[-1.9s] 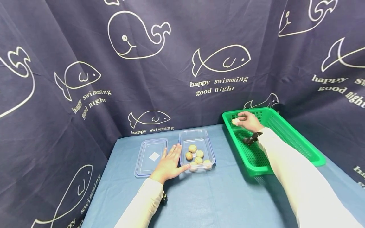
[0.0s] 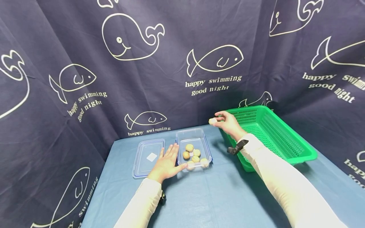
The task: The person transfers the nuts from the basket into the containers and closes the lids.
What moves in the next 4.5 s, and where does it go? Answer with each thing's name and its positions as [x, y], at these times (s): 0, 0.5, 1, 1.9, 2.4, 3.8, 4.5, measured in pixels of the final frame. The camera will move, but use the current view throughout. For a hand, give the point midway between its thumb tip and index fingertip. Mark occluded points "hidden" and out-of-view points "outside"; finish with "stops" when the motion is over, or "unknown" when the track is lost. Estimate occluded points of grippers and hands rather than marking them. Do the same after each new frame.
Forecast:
pale walnut: [213, 122] [206, 126] [201, 133] [198, 141] [198, 143] [198, 147] [198, 147]
right hand: [218, 119] [211, 124] [206, 132] [204, 140] [203, 140] [203, 140] [189, 132]

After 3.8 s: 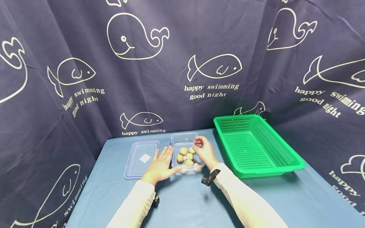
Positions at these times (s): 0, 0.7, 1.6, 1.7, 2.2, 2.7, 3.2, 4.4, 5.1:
clear plastic lid with diamond label: [143, 159] [143, 159] [143, 159] [143, 159] [144, 158] [145, 149] [149, 142] [171, 125] [177, 116]
right hand: [197, 143] [185, 135] [158, 156] [158, 159] [156, 158] [159, 146] [164, 139] [187, 121] [194, 113]

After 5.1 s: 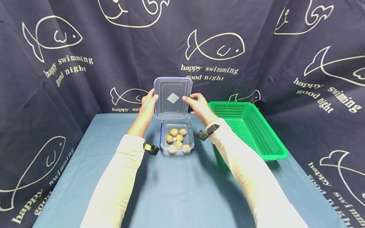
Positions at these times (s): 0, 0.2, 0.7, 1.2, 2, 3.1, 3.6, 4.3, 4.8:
clear plastic lid with diamond label: [172, 98] [174, 96] [176, 100] [176, 104] [178, 117] [177, 128] stops
left hand: [158, 92] [160, 92] [162, 96] [163, 101] [167, 118] [166, 136] [167, 139] [168, 137] [166, 131]
right hand: [190, 97] [192, 96] [196, 97] [194, 104] [194, 121] [193, 138] [193, 140] [197, 138] [198, 131]

